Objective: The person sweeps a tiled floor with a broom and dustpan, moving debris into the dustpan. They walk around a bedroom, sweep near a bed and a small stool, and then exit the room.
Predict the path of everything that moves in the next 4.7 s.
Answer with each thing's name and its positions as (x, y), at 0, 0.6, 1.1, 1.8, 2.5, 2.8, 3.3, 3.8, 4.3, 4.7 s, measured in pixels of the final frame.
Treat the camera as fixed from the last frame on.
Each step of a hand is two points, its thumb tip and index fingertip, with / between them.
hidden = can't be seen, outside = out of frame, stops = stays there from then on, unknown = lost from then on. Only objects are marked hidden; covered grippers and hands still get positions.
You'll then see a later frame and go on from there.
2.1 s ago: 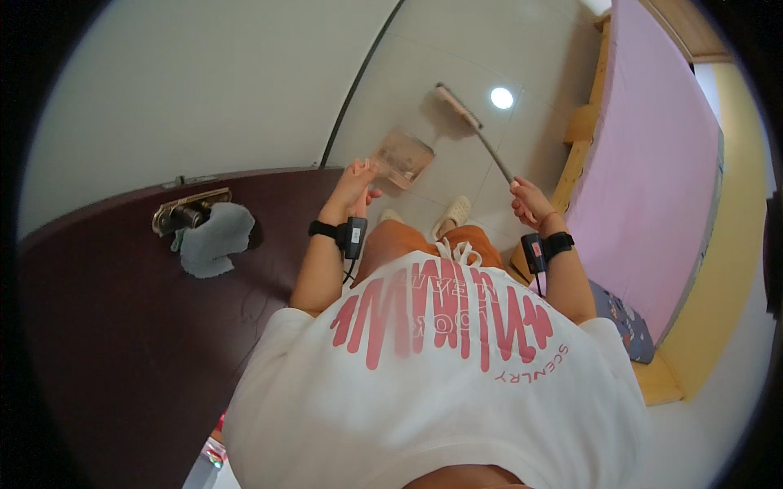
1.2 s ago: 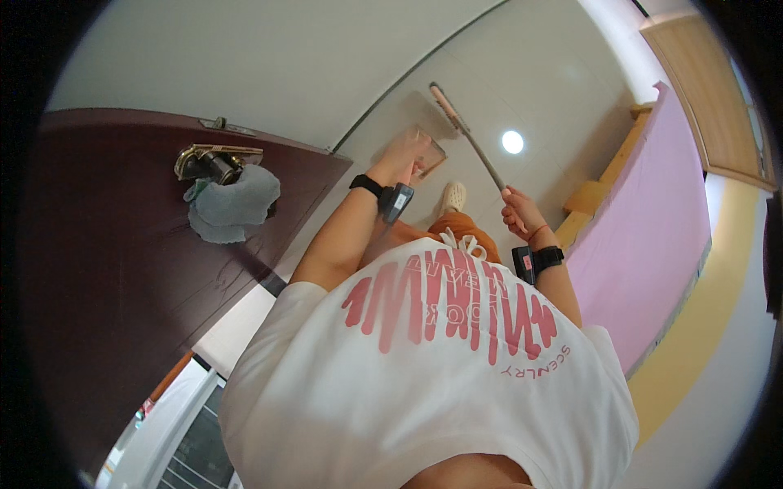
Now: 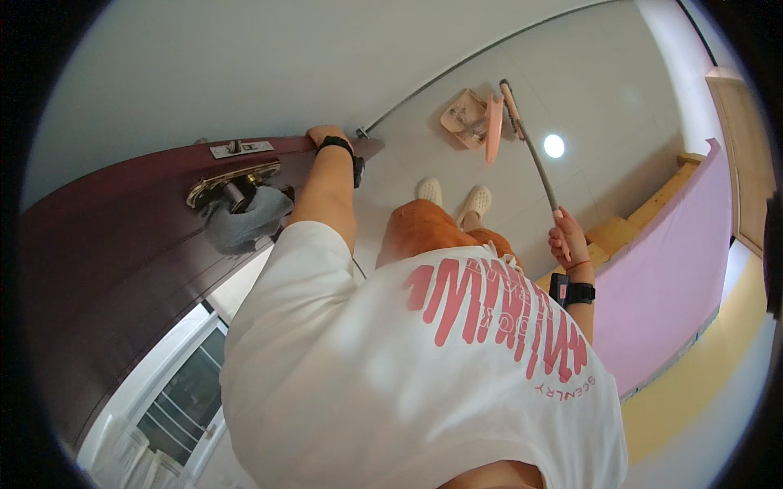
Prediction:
pink broom with grey handle: (533, 154) (522, 157) (514, 186) (461, 216) (379, 196) (332, 199) (305, 205) (343, 178) (391, 171) (343, 203)
dark red wooden door: (159, 244) (199, 256) (216, 328) (254, 382) (284, 384) (284, 384) (296, 371) (298, 377) (282, 373) (284, 376)
left hand: (341, 150)/(329, 140) (356, 181)/(348, 170) (364, 235)/(353, 227) (375, 277)/(363, 264) (336, 220)/(316, 216) (291, 273)/(274, 277) (301, 312)/(286, 325) (299, 305)/(289, 314) (295, 294)/(281, 304) (381, 269)/(363, 268)
right hand: (559, 215)/(556, 206) (557, 205)/(552, 197) (575, 230)/(572, 224) (556, 237)/(554, 236) (426, 186)/(438, 184) (372, 172)/(388, 167) (324, 181)/(332, 178) (394, 150)/(395, 149) (446, 164)/(448, 159) (387, 186)/(391, 187)

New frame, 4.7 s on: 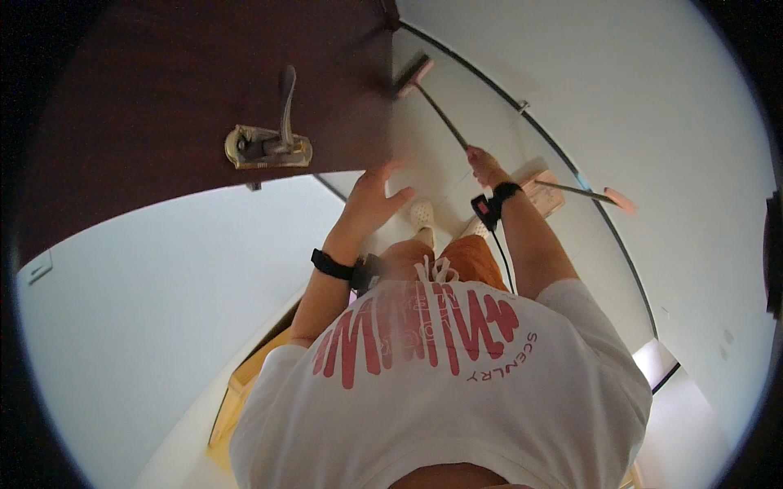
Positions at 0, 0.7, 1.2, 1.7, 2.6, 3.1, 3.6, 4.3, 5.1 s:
pink broom with grey handle: (437, 109) (515, 190) (520, 185) (534, 232) (508, 256) (470, 272) (459, 309) (479, 318) (534, 235)
pink long-handled dustpan: (542, 191) (542, 191) (542, 191) (542, 191) (542, 191) (542, 191) (542, 191) (528, 198) (459, 165)
dark red wooden door: (202, 98) (229, 93) (229, 70) (345, 9) outside hidden outside stops
left hand: (409, 188)/(399, 162) (355, 169)/(326, 158) (383, 197)/(347, 158) (439, 181)/(451, 138) (502, 135)/(516, 113) (520, 113)/(539, 103) (542, 188)/(573, 159) (570, 230)/(579, 218) (461, 183)/(473, 165)
right hand: (468, 157)/(466, 161) (536, 260)/(535, 249) (526, 255)/(521, 259) (528, 319)/(529, 308) (478, 329)/(488, 317) (424, 343)/(424, 343) (404, 363)/(402, 363) (433, 338)/(430, 331) (485, 273)/(495, 265)

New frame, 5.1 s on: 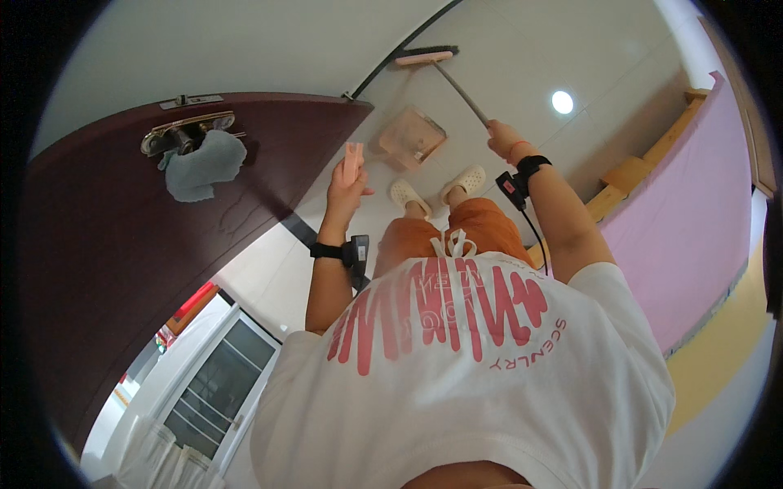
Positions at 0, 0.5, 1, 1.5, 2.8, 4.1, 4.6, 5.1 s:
pink broom with grey handle: (454, 83) (479, 98) (456, 92) (514, 122) (444, 136) (444, 210) (450, 265) (471, 243)
pink long-handled dustpan: (407, 141) (414, 137) (415, 153) (413, 134) (389, 145) (408, 153) (415, 158) (384, 178)
left hand: (364, 173)/(355, 159) (369, 177)/(364, 173) (361, 183)/(355, 180) (359, 163)/(352, 161) (332, 175)/(333, 171) (362, 179)/(361, 171) (352, 202)/(349, 192) (311, 212)/(310, 208)
right hand: (494, 139)/(488, 126) (553, 150)/(547, 141) (530, 131)/(519, 120) (586, 206)/(581, 199) (449, 200)/(454, 195) (431, 258)/(436, 251) (429, 318)/(437, 308) (440, 275)/(443, 270)

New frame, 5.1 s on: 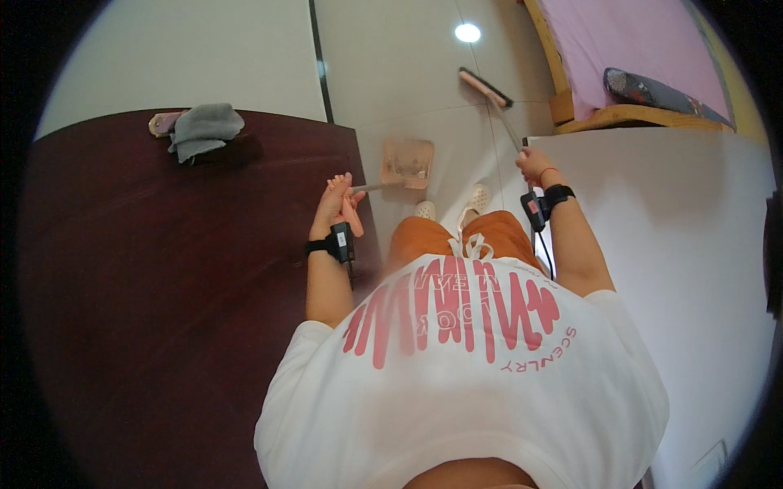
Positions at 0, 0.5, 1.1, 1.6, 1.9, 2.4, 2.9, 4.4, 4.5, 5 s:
pink broom with grey handle: (502, 115) (443, 181) (421, 126) (474, 196) (512, 203) (492, 254) (519, 305) (503, 329) (499, 346) (502, 306)
pink long-handled dustpan: (405, 165) (382, 171) (366, 177) (405, 170) (429, 184) (463, 213) (483, 250) (500, 244) (499, 240) (482, 216)
left hand: (347, 172)/(348, 181) (353, 163)/(354, 168) (340, 181)/(340, 186) (369, 179)/(363, 181) (397, 187)/(389, 186) (448, 204)/(437, 198) (469, 238)/(457, 227) (482, 232)/(472, 219) (477, 226)/(467, 213) (448, 211)/(438, 199)
right hand: (519, 167)/(517, 163) (486, 217)/(487, 213) (455, 165)/(457, 165) (504, 264)/(506, 259) (504, 248)/(507, 240) (498, 315)/(500, 304) (497, 344)/(498, 333) (473, 384)/(464, 387) (476, 387)/(468, 390) (480, 327)/(482, 338)

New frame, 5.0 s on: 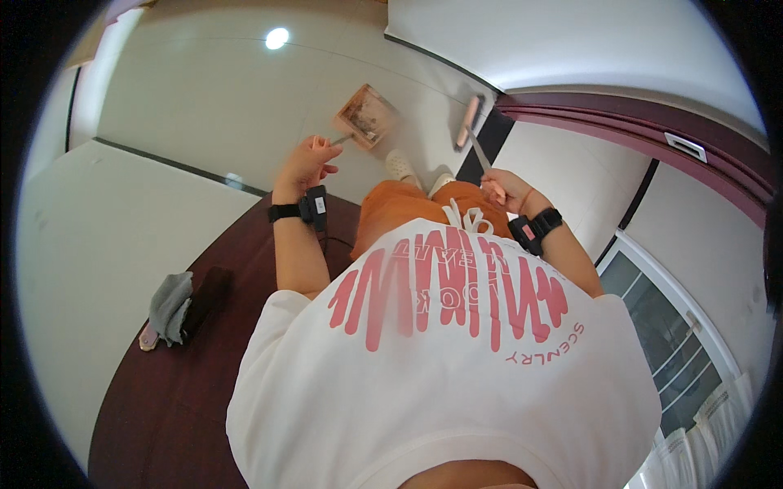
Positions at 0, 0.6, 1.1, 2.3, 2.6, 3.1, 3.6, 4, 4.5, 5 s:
pink broom with grey handle: (475, 145) (436, 96) (474, 113) (448, 91) (436, 154) (451, 79) (492, 93) (494, 106) (415, 101) (417, 68)
pink long-handled dustpan: (366, 117) (387, 113) (366, 130) (326, 90) (318, 97) (333, 103) (373, 148) (373, 138) (359, 148) (353, 155)
left hand: (341, 146)/(329, 149) (351, 140)/(340, 146) (336, 189)/(338, 195) (305, 182)/(310, 184) (294, 180)/(298, 183) (309, 177)/(315, 181) (334, 193)/(337, 199) (335, 188)/(337, 194) (339, 168)/(339, 180) (340, 182)/(341, 191)
right hand: (483, 178)/(493, 184) (510, 135)/(512, 138) (543, 123)/(540, 125) (531, 90)/(522, 89) (487, 140)/(488, 143) (511, 80)/(518, 89) (552, 116)/(557, 121) (532, 125)/(540, 129) (465, 127)/(473, 130) (491, 80)/(499, 84)

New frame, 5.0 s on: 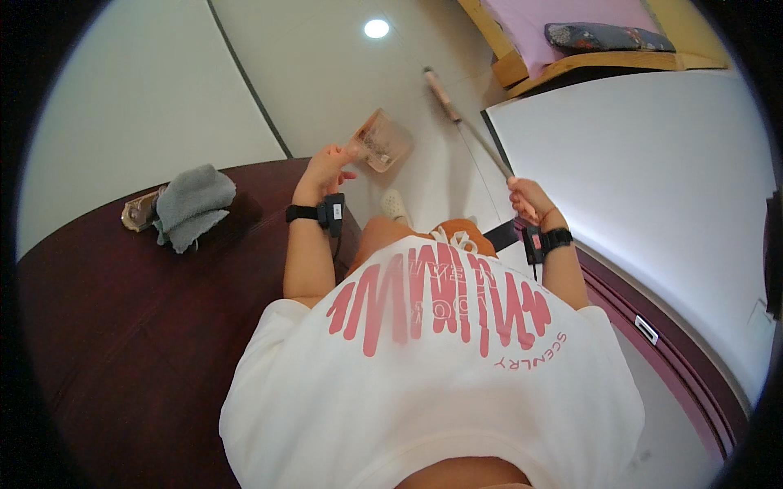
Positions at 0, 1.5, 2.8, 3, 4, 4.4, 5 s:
pink broom with grey handle: (472, 132) (432, 146) (430, 151) (449, 136) (458, 145) (510, 120) (463, 120)
pink long-handled dustpan: (380, 142) (368, 177) (393, 170) (393, 164) (434, 146) (429, 106) (412, 93)
left hand: (356, 149)/(349, 156) (338, 199)/(338, 205) (383, 170)/(378, 174) (382, 166)/(377, 167) (432, 132)/(426, 138) (397, 96)/(392, 104) (404, 87)/(398, 93)
right hand: (509, 181)/(512, 189) (480, 168)/(479, 164) (478, 174)/(480, 178) (484, 169)/(488, 173) (486, 181)/(493, 185) (513, 159)/(516, 163) (475, 160)/(478, 157)

